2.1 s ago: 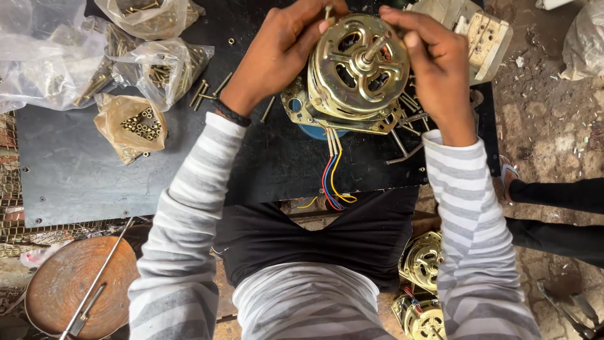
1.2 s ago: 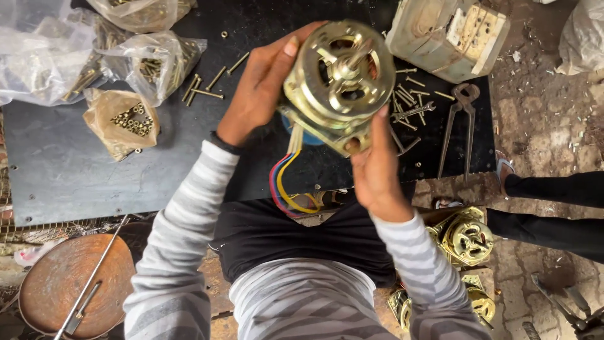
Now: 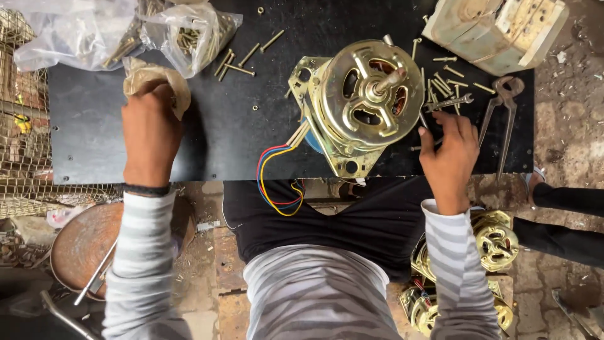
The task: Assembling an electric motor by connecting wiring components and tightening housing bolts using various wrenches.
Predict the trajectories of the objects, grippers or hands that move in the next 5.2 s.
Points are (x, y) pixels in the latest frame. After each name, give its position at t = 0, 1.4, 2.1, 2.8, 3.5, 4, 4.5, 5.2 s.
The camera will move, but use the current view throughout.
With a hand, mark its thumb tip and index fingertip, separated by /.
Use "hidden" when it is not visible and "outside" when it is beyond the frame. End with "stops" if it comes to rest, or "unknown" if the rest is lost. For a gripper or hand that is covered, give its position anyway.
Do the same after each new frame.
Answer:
steel T-handle socket wrench: (421, 117) (421, 117) (425, 112) (428, 109) (435, 150) (426, 151) (429, 155) (460, 163)
left hand: (166, 100)/(172, 95) (171, 114)/(171, 97) (163, 96)/(166, 97) (158, 98)/(161, 89) (169, 120)/(185, 101) (142, 111)/(162, 98) (173, 109)/(165, 106) (164, 113)/(163, 102)
right hand: (422, 132)/(436, 115) (423, 129)/(433, 116) (424, 129)/(428, 118) (428, 130)/(430, 114) (442, 161)/(427, 146) (444, 162)/(427, 148) (437, 164)/(424, 149) (463, 147)/(439, 151)

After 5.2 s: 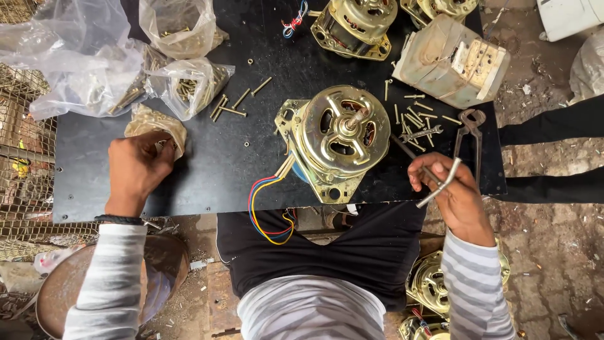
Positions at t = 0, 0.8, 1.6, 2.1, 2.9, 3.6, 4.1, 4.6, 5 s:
steel T-handle socket wrench: (419, 166) (492, 158) (465, 152) (430, 129) (403, 130) (409, 141) (407, 137) (405, 151) (403, 143)
left hand: (170, 146)/(169, 137) (317, 199)/(325, 200) (312, 188)/(322, 180) (319, 186)/(322, 179) (314, 188)/(323, 186) stops
right hand: (435, 166)/(416, 171) (505, 148)/(485, 157) (454, 158)/(424, 168) (419, 154)/(382, 153) (366, 157)/(353, 163) (355, 167)/(352, 169) (362, 159)/(358, 177) (358, 172)/(351, 178) (367, 160)/(355, 177)

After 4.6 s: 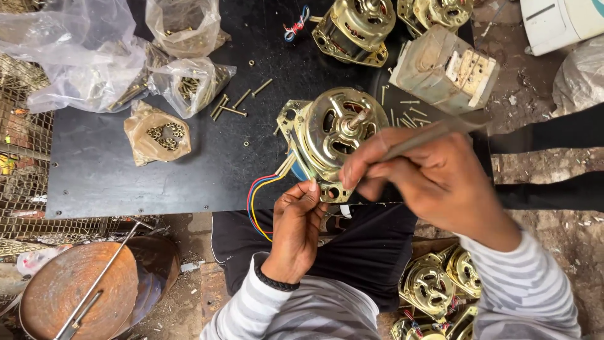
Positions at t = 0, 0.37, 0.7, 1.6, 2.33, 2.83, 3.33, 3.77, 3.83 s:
steel T-handle socket wrench: (408, 144) (404, 139) (406, 145) (390, 167) (504, 143) (510, 119) (426, 91) outside outside
left hand: (313, 186)/(318, 184) (311, 185)/(319, 184) (310, 185)/(317, 182) (312, 194)/(313, 182) (292, 171)/(295, 159) (261, 153)/(266, 142) (271, 177)/(282, 180) stops
right hand: (363, 164)/(355, 171) (369, 155)/(358, 171) (366, 165)/(351, 172) (350, 173)/(349, 169) (435, 151)/(420, 154) (471, 133)/(451, 138) (413, 62)/(408, 65) outside outside/(387, 5)

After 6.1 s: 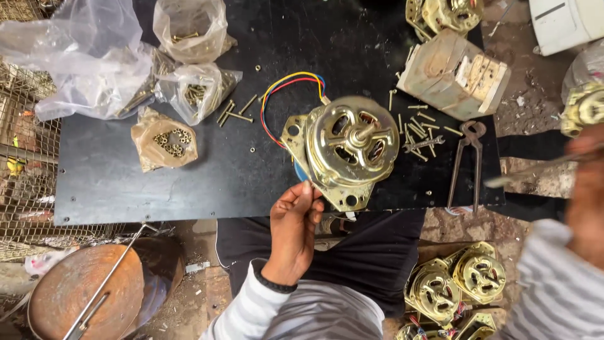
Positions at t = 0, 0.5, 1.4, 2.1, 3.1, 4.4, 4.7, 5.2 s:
steel T-handle socket wrench: (547, 167) (466, 157) (397, 152) (395, 151) (423, 163) (396, 158) (386, 176) (391, 153)
left hand: (304, 188)/(313, 189) (305, 186)/(312, 184) (295, 178)/(309, 187) (299, 172)/(309, 191) stops
right hand: outside/(595, 165) (423, 167)/(421, 157) (359, 169)/(347, 176) (344, 177)/(338, 186) (373, 172)/(358, 181) (344, 176)/(341, 174) (328, 186)/(337, 167) (336, 179)/(336, 177)

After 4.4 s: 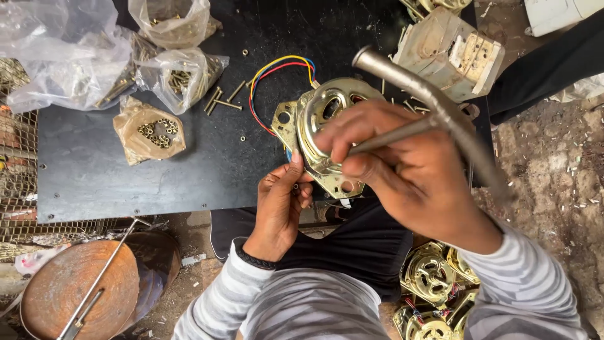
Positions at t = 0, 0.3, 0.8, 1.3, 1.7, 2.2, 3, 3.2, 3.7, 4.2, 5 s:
steel T-handle socket wrench: (396, 135) (386, 155) (391, 131) (452, 140) (502, 120) (442, 125) (406, 103) (403, 105) (392, 123) (381, 126) (406, 125)
left hand: (293, 155)/(305, 177) (294, 154)/(305, 173) (292, 155)/(305, 176) (290, 146)/(296, 164) (261, 118)/(267, 108) (282, 167)/(291, 161) (298, 170)/(306, 165) (298, 171)/(305, 167) (286, 161)/(302, 166) (290, 157)/(300, 168) (293, 157)/(310, 172)
right hand: (341, 155)/(337, 154) (324, 167)/(333, 146) (332, 159)/(332, 158) (387, 155)/(370, 152) (453, 146)/(436, 143) (385, 155)/(374, 152) (358, 145)/(347, 144) (360, 147)/(347, 145) (342, 146)/(332, 150) (325, 159)/(334, 153) (354, 145)/(347, 147)

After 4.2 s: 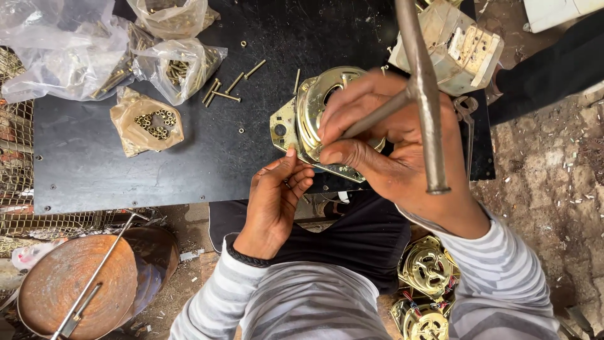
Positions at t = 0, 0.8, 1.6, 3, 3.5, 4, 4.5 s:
steel T-handle socket wrench: (379, 114) (404, 113) (416, 121) (371, 117) (462, 119) (498, 113) (463, 110)
left hand: (289, 151)/(299, 161) (292, 150)/(309, 165) (295, 155)/(312, 167) (289, 155)/(302, 166) (280, 141)/(294, 158) (250, 144)/(265, 134) (283, 166)/(290, 157)
right hand: (323, 148)/(332, 142) (353, 134)/(346, 136) (369, 139)/(364, 144) (338, 149)/(334, 149) (412, 133)/(397, 130) (443, 132)/(431, 124) (387, 129)/(379, 123)

